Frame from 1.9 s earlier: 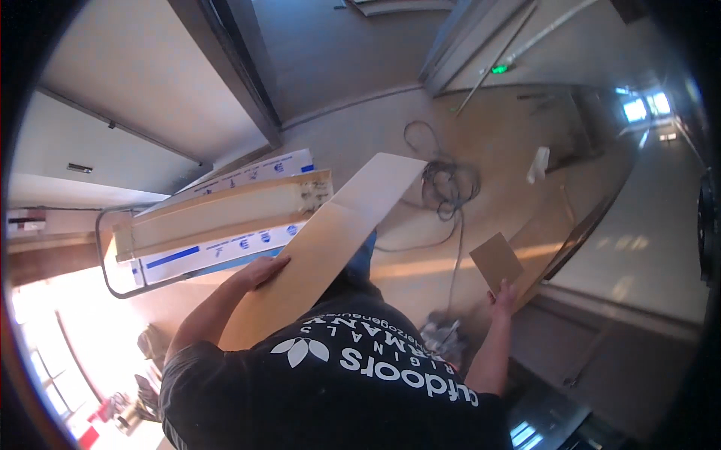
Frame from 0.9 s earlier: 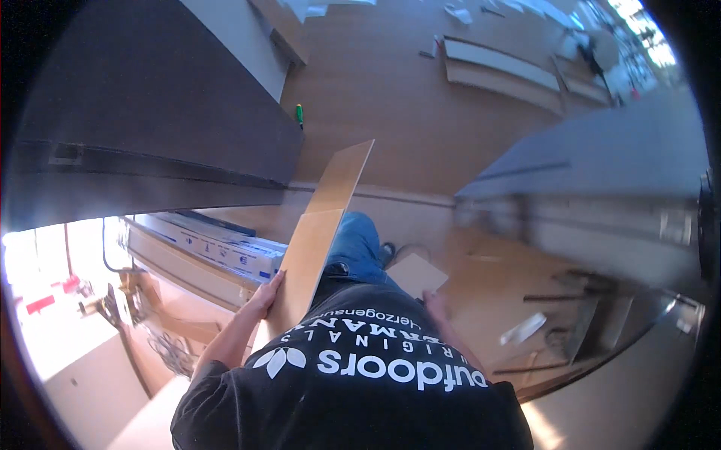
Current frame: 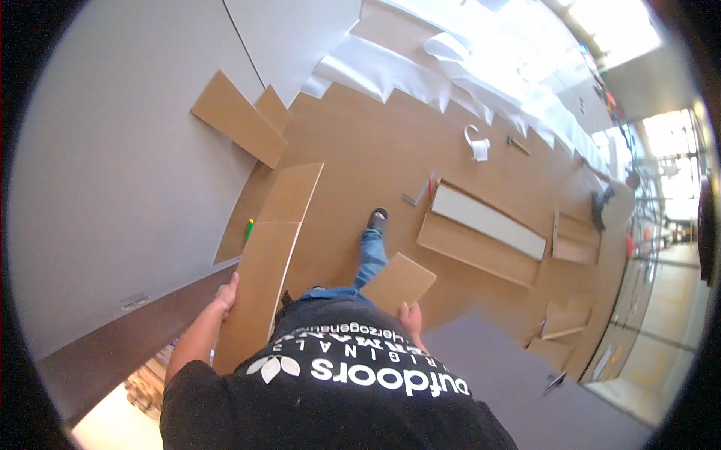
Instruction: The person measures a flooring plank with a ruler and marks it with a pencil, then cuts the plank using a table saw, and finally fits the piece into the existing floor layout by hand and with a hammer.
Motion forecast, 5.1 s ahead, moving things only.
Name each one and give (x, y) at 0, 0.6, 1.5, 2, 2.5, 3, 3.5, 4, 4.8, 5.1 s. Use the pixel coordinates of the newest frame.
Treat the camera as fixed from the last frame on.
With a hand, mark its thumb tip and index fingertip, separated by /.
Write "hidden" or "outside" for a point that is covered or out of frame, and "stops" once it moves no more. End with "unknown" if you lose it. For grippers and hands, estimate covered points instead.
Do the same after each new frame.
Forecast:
long wood-look flooring planks: (268, 261) (299, 146) (316, 132) (296, 125) stops
short cut flooring piece: (399, 285) (450, 148) (347, 91) (324, 81) (319, 88) (312, 84) (312, 86) (311, 88) (309, 83) (312, 82)
left hand: (237, 273)/(243, 291) (277, 197)/(280, 218) (305, 172)/(306, 183) (295, 173)/(296, 181) (312, 93)/(312, 98) (305, 91)/(303, 97) (305, 93)/(304, 98) (305, 95)/(303, 100) (301, 86)/(296, 85) (302, 85)/(297, 85)
right hand: (402, 307)/(401, 309) (459, 149)/(460, 157) (353, 97)/(353, 98) (331, 86)/(329, 86) (331, 78)/(332, 78) (323, 76)/(322, 74) (322, 79)/(321, 77) (321, 80)/(321, 78) (309, 76)/(312, 74) (309, 75)/(312, 74)

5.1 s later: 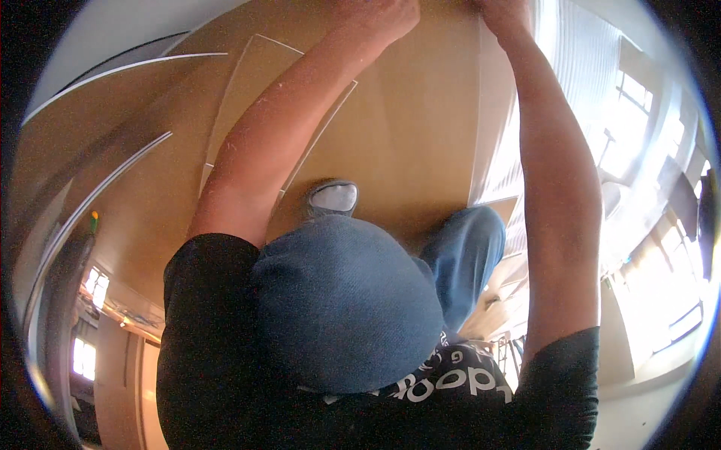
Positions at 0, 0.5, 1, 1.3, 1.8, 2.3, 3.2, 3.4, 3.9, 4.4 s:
short cut flooring piece: (445, 7) (431, 9) stops
claw hammer: hidden hidden (493, 305) (493, 305) (493, 305) (493, 305) (479, 295) (472, 297) (461, 293) (483, 288)
white foam underlay scrap: hidden hidden (463, 303) (463, 303) (463, 303) (459, 305) hidden hidden (424, 328) (424, 328)
left hand: outside (423, 62)/(413, 15) (380, 52)/(382, 6) (349, 49)/(360, 7) (400, 65)/(405, 27) (500, 278)/(509, 273) (459, 272)/(473, 271) (458, 272)/(473, 272) (510, 161)/(511, 154) (476, 98)/(478, 89)
right hand: outside (431, 126)/(461, 105) (415, 126)/(448, 105) (452, 178)/(470, 154) (406, 327)/(408, 325) (460, 290)/(468, 288) (481, 300)/(487, 301) (472, 294)/(476, 292) (458, 287)/(461, 289) (475, 292)/(481, 295)

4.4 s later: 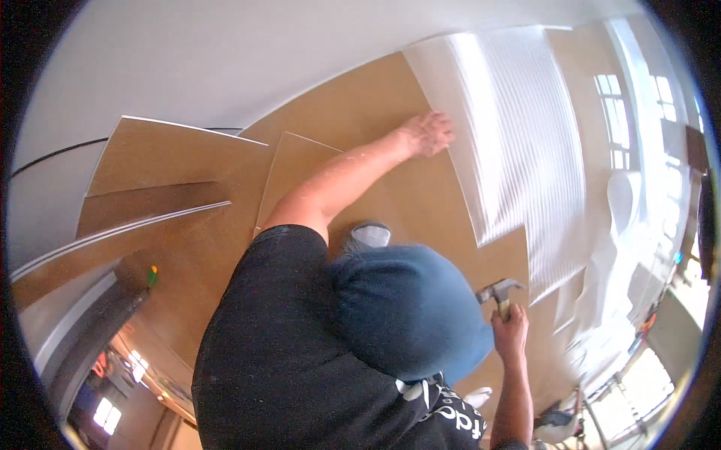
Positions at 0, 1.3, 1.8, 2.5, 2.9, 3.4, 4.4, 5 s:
claw hammer: (504, 307) (471, 104) (468, 104) (440, 83) (386, 78) (469, 81) (459, 81) (451, 76)
right hand: (498, 314)/(505, 316) (466, 112)/(474, 100) (466, 112)/(469, 101) (439, 94)/(439, 77) (404, 92)/(393, 72) (464, 94)/(470, 80) (452, 91)/(458, 81) (446, 83)/(453, 76)

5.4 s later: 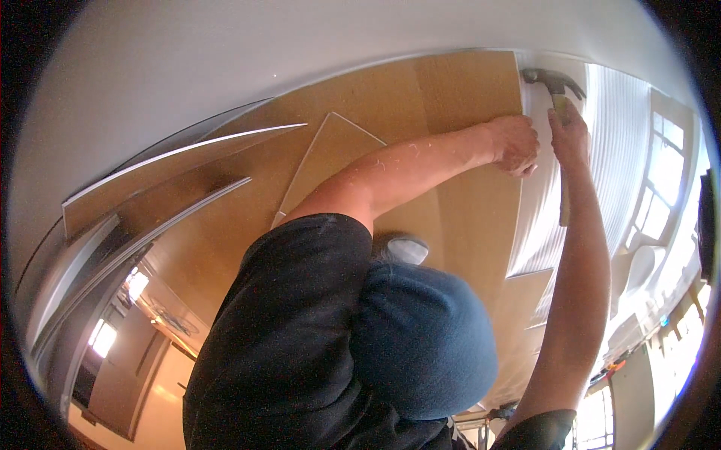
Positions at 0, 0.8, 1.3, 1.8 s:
right hand: (552, 109)/(559, 98) (549, 112)/(556, 100) (547, 108)/(552, 98) (552, 122)/(559, 114)

